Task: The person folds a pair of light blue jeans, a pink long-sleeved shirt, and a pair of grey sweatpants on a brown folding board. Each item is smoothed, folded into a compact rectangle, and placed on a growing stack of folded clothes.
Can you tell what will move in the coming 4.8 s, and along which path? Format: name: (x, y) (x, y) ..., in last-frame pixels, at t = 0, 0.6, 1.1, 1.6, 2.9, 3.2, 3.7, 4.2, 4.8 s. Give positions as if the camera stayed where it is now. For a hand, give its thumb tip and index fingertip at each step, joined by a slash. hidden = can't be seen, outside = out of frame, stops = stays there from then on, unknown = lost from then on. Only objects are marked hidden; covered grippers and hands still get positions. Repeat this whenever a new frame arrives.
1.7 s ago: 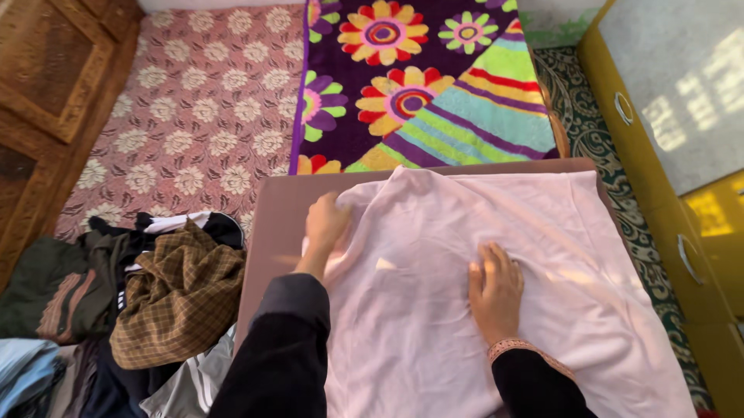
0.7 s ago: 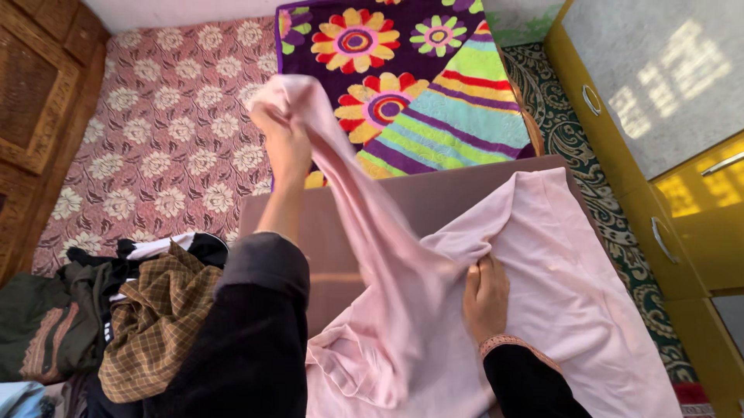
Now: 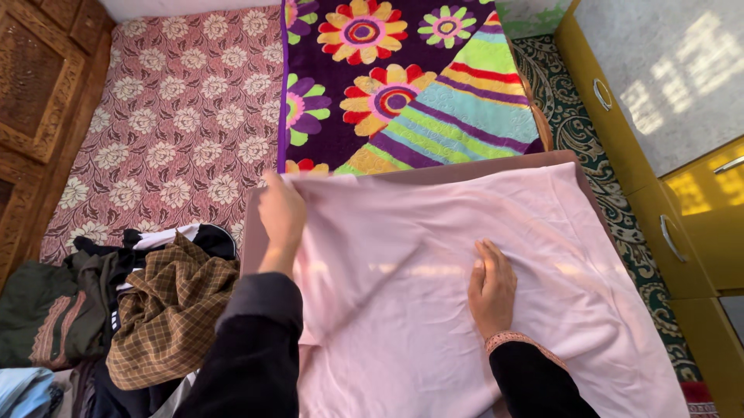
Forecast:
pink long-sleeved shirt: (459, 296) (422, 284) (423, 262) (431, 259) (449, 302) (452, 311) (410, 284) (425, 268) (433, 265)
left hand: (290, 189)/(278, 183) (358, 239)/(336, 205) (356, 222)/(336, 189) (350, 218)/(330, 188) (255, 406)/(242, 410) (271, 392)/(235, 384) (388, 248)/(363, 223) (387, 238)/(366, 215) (387, 241)/(368, 217)
right hand: (477, 261)/(478, 240) (550, 188)/(566, 174) (582, 131)/(590, 135) (475, 279)/(486, 241) (422, 384)/(420, 342) (427, 385)/(426, 342) (580, 177)/(581, 185) (550, 132)/(562, 128) (547, 207)/(570, 174)

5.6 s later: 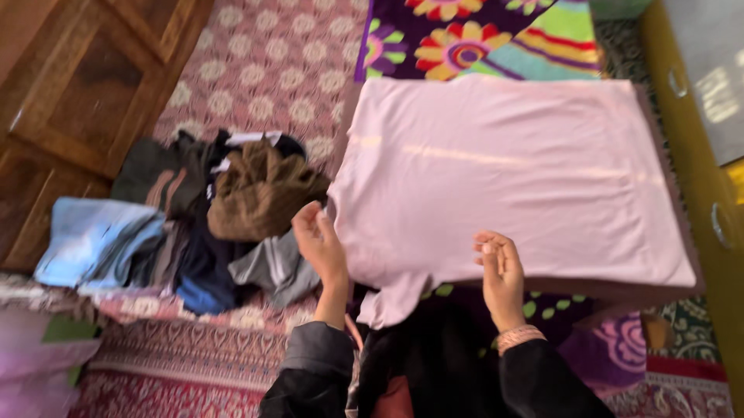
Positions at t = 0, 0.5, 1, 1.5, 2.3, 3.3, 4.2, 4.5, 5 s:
pink long-sleeved shirt: (506, 186) (478, 193) (462, 194) (495, 179) (478, 156) (494, 153) (479, 168) (480, 170) (473, 151)
left hand: (323, 215)/(318, 208) (353, 331)/(367, 341) (287, 293)/(285, 292) (376, 192)/(344, 158) (326, 175)/(321, 174) (328, 144)/(323, 147) (331, 212)/(319, 205) stops
right hand: (486, 247)/(480, 240) (385, 315)/(388, 312) (380, 307)/(372, 314) (521, 270)/(542, 236) (602, 216)/(599, 212) (688, 162)/(687, 165) (650, 222)/(641, 219) (645, 217)/(666, 209) (367, 159)/(358, 152)

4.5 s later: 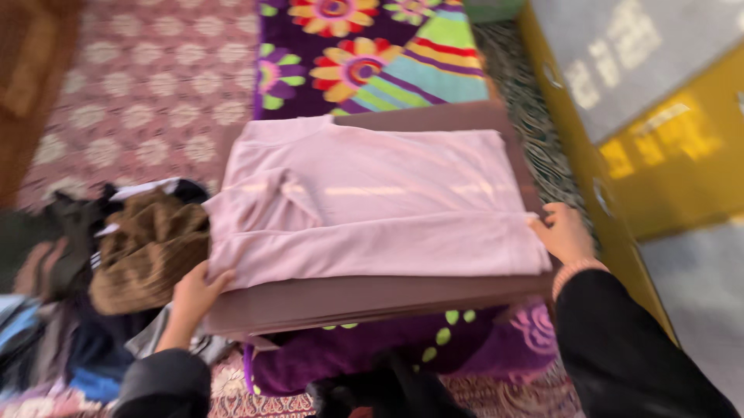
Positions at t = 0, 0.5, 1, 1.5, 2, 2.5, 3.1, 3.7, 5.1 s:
pink long-sleeved shirt: (378, 203) (362, 191) (303, 197) (293, 188) (270, 199) (288, 206) (343, 203) (371, 212) (382, 211)
left hand: (233, 273)/(217, 266) (234, 272)/(218, 263) (219, 280)/(215, 274) (218, 278)/(214, 278) (225, 277)/(220, 278) (224, 272)/(214, 266) (210, 265)/(199, 249) (229, 233)/(229, 226) (225, 302)/(219, 305)
right hand: (531, 223)/(547, 212) (251, 219)/(240, 213) (292, 93)/(297, 93) (284, 37)/(280, 20) outside (252, 35)/(217, 12) (469, 209)/(466, 190) (513, 153)/(514, 130) (481, 269)/(472, 263)

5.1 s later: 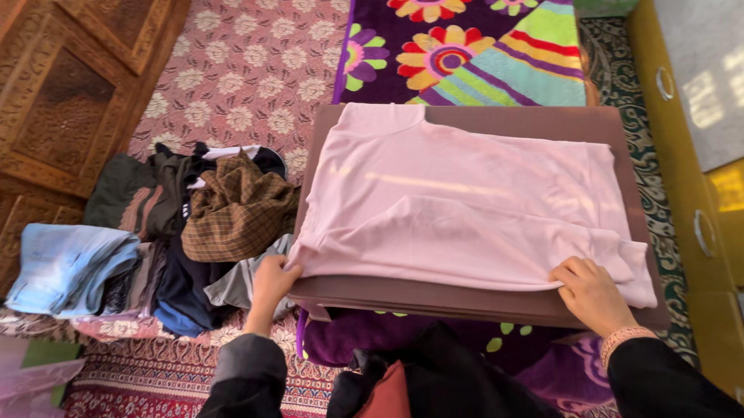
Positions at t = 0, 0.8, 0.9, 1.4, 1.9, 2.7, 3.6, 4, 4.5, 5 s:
pink long-sleeved shirt: (465, 209) (465, 218) (468, 221) (469, 229) (465, 210) (453, 239) (401, 242) (431, 235) (455, 254) (465, 247)
left hand: (299, 268)/(292, 269) (420, 253)/(403, 217) (421, 256)/(404, 220) (415, 256)/(393, 224) (335, 140)/(320, 131) (322, 209)/(320, 208) (298, 223)/(301, 215) (309, 194)/(315, 186) (323, 244)/(331, 245) (317, 179)/(315, 181)
right hand: (565, 288)/(555, 280) (541, 290)/(557, 253) (544, 294)/(558, 257) (568, 278)/(564, 258) (572, 137)/(569, 122) (608, 237)/(612, 230) (388, 120)/(400, 119) (358, 233)/(363, 234) (411, 256)/(407, 256) (433, 265)/(424, 259)

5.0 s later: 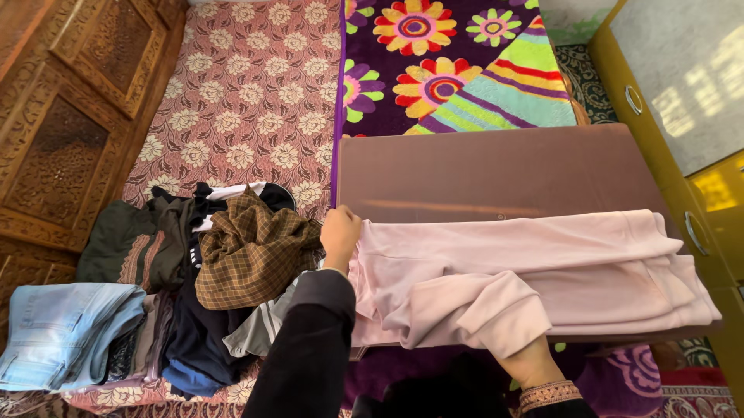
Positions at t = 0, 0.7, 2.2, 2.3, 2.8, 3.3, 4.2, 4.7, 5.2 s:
pink long-sleeved shirt: (523, 273) (518, 276) (499, 284) (502, 280) (531, 275) (522, 274) (458, 279) (454, 279) (453, 273)
left hand: (353, 216)/(349, 219) (344, 218)/(344, 221) (373, 276)/(370, 269) (378, 271)/(371, 265) (487, 282)/(462, 249) (482, 279)/(459, 245) (465, 262)/(475, 256) (436, 259)/(429, 252) (350, 235)/(345, 222)
right hand: (498, 294)/(483, 288) (501, 285)/(494, 281) (630, 241)/(631, 223) (615, 239)/(617, 221) (499, 278)/(503, 245) (667, 262)/(705, 248) (486, 267)/(486, 253) (465, 277)/(453, 261) (472, 264)/(465, 262)

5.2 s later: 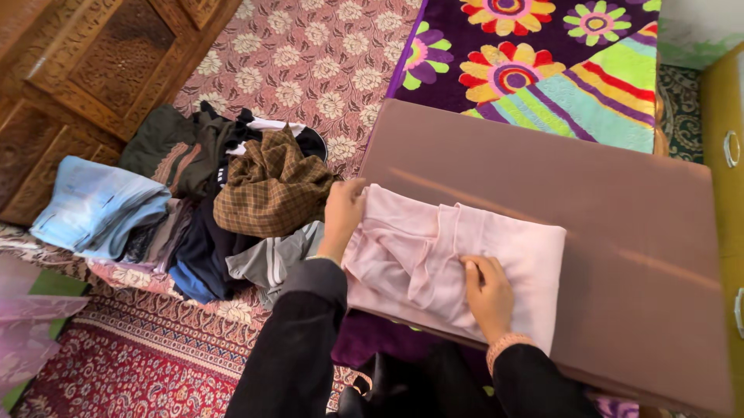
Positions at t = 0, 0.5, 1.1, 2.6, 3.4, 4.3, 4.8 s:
pink long-sleeved shirt: (448, 267) (445, 261) (447, 261) (458, 260) (463, 254) (516, 203) (445, 256)
left hand: (361, 196)/(360, 182) (356, 185)/(357, 186) (376, 175)/(357, 169) (500, 269)/(488, 231) (409, 255)/(417, 248) (414, 250)/(402, 233) (386, 231)/(381, 220)
right hand: (469, 264)/(463, 260) (470, 261)/(465, 258) (467, 258)/(465, 257) (540, 287)/(547, 283) (430, 257)/(445, 227) (478, 245)/(498, 215) (468, 272)/(480, 257)

